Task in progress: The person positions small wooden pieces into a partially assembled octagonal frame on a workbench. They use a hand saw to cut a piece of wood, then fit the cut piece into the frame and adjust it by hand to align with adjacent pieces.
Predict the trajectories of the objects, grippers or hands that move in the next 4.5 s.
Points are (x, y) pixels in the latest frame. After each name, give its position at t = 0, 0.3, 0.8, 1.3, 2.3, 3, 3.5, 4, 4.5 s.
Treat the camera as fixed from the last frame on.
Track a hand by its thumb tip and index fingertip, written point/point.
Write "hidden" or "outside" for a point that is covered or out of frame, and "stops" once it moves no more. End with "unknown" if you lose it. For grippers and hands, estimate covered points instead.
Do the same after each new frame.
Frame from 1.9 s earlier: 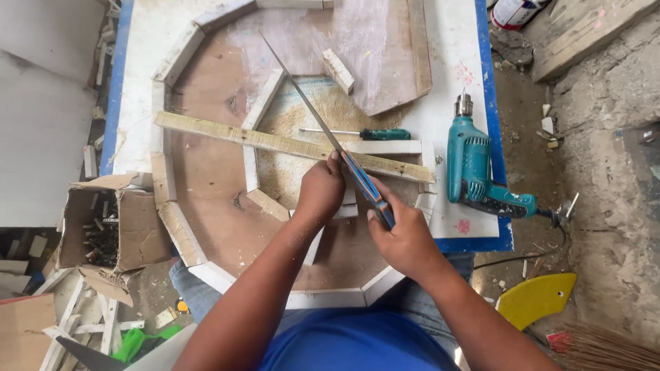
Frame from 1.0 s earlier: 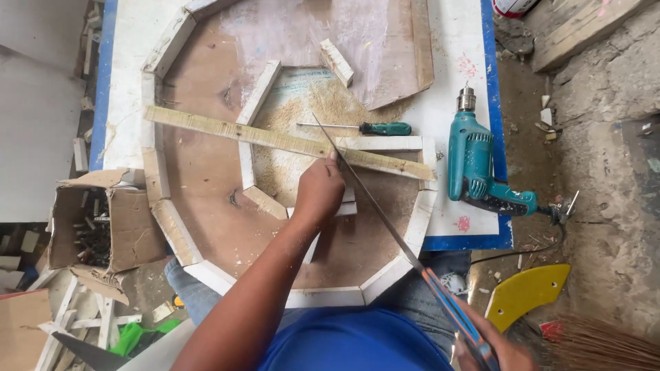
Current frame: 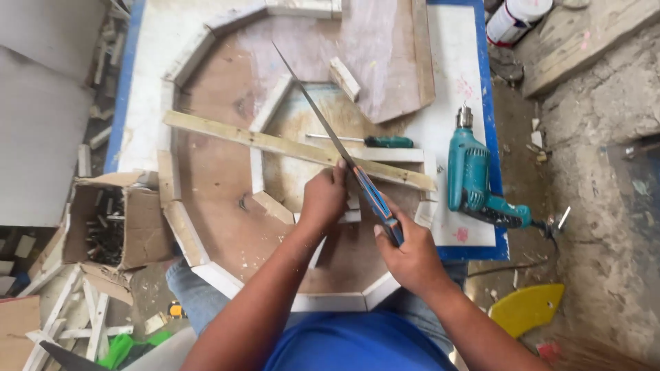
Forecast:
hand saw with blue handle: (339, 147) (342, 140) (397, 242) (370, 193) (336, 139) (343, 152) (337, 141) (338, 143) (385, 235)
left hand: (344, 161)/(346, 185) (342, 152)/(345, 178) (337, 151)/(340, 189) (338, 151)/(348, 187) (335, 150)/(342, 187) (336, 151)/(339, 180) (341, 152)/(342, 184) (327, 147)/(346, 186) (333, 149)/(339, 189)
right hand: (380, 233)/(379, 201) (382, 220)/(382, 190) (440, 327)/(444, 291) (406, 275)/(404, 241) (373, 214)/(368, 180) (384, 236)/(380, 200) (377, 223)/(374, 190) (363, 226)/(365, 191) (419, 315)/(420, 272)

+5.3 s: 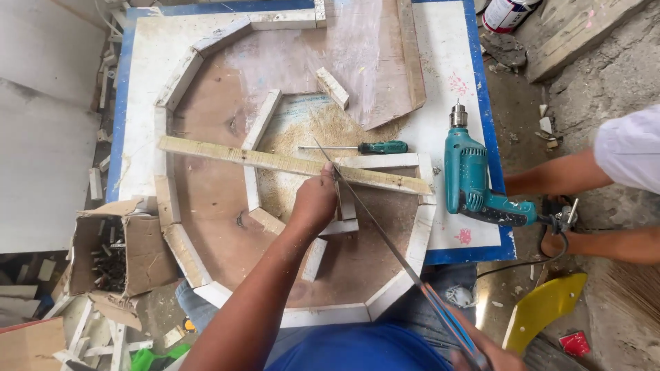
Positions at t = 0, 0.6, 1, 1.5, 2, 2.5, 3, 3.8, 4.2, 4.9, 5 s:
hand saw with blue handle: (402, 260) (404, 271) (322, 151) (374, 227) (327, 158) (327, 156) (324, 153) (320, 149) (390, 247) (357, 193) (323, 157)
right hand: (448, 343)/(452, 302) (431, 336)/(430, 293) (356, 221)/(354, 188) (428, 307)/(412, 270) (380, 230)/(362, 203) (383, 224)/(373, 242) unknown

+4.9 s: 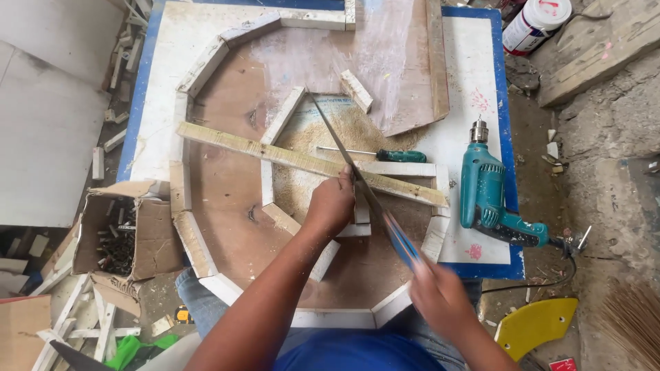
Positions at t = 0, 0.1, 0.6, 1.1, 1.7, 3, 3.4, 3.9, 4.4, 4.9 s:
hand saw with blue handle: (372, 198) (345, 159) (370, 196) (387, 226) (407, 262) (441, 84) (465, 77) (470, 63) (459, 58) (460, 65)
short mitred wooden block: hidden hidden hidden hidden hidden (307, 194) (288, 212) (285, 233) (272, 237) (284, 242)
left hand: (346, 165)/(352, 201) (346, 167)/(350, 196) (345, 165)/(353, 204) (345, 164)/(352, 206) (346, 164)/(353, 205) (315, 191)/(320, 190) (287, 202)/(296, 193) (293, 214)/(293, 203) (283, 204)/(280, 204) (274, 195)/(299, 199)
right hand: (419, 272)/(400, 279) (393, 230)/(371, 221) (424, 275)/(405, 257) unknown

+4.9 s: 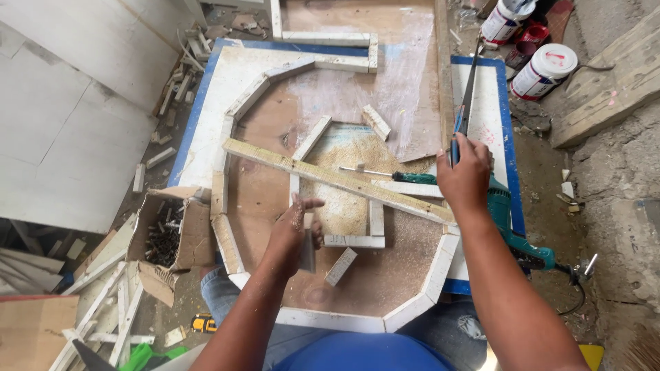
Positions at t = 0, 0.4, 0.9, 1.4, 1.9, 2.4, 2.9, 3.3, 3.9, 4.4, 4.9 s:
short mitred wooden block: (307, 242) (333, 239) (354, 241) (290, 229) (288, 236) (302, 237) (327, 235) (369, 234) (366, 232) (394, 156) (368, 110)
left hand: (303, 200)/(323, 207) (310, 193)/(348, 196) (370, 244)/(364, 224) (293, 226)/(277, 201) (297, 217)/(290, 203) (311, 217)/(302, 208) (341, 221)/(325, 211) (335, 159)/(318, 146) (307, 146)/(306, 146) (324, 130)/(316, 119) (332, 126)/(330, 118)
right hand: (440, 156)/(454, 137) (353, 224)/(348, 211) (358, 244)/(360, 253) (366, 261)/(361, 250) (373, 250)/(355, 242) (377, 250)/(355, 244) (359, 250)/(356, 232) (364, 245)/(368, 226) (364, 242)/(367, 224) (391, 165)/(392, 156) (365, 118)/(369, 111)

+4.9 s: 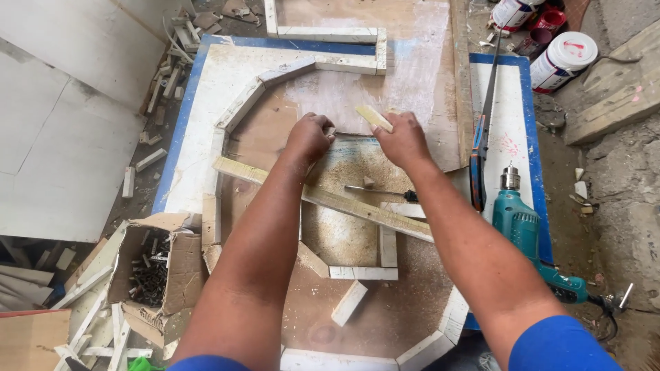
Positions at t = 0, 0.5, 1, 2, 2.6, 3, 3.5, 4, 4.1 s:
short mitred wooden block: (375, 120) (350, 124) (346, 123) (352, 123) (352, 125) (354, 126) (357, 114) (362, 121) (364, 118)
left hand: (334, 136)/(333, 127) (327, 135)/(330, 124) (329, 134)/(332, 119) (326, 134)/(327, 119) (327, 137)/(323, 120) (338, 122)/(333, 125) (345, 99)/(340, 98) (361, 112)/(369, 111) (349, 109)/(357, 110)
right hand: (372, 129)/(376, 120) (357, 132)/(357, 119) (354, 129)/(353, 118) (382, 124)/(366, 112) (375, 135)/(363, 121) (374, 137)/(363, 121) (366, 124)/(371, 105) (361, 125)/(362, 108) (362, 123)/(364, 106)

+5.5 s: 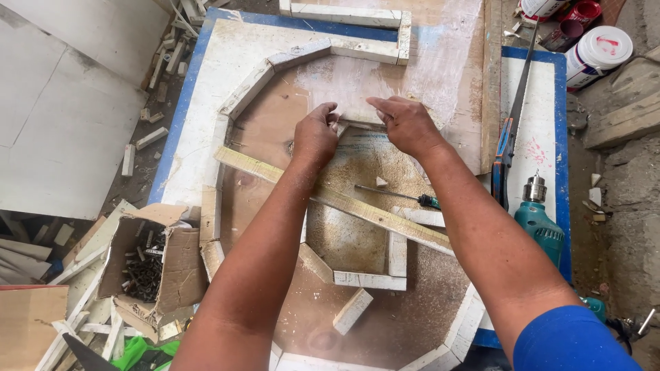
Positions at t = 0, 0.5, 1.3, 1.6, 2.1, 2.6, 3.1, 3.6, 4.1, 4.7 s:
left hand: (334, 126)/(335, 106) (339, 124)/(343, 117) (348, 116)/(344, 111) (349, 118)/(344, 111) (349, 118)/(346, 111) (348, 116)/(345, 111) (337, 114)/(337, 110) (343, 118)/(345, 114) (331, 121)/(331, 97) (337, 122)/(344, 111)
right hand: (375, 112)/(367, 105) (382, 130)/(377, 111) (391, 130)/(385, 110) (393, 134)/(391, 102) (394, 128)/(396, 125) (392, 127)/(387, 113) (391, 126)/(386, 117) stops

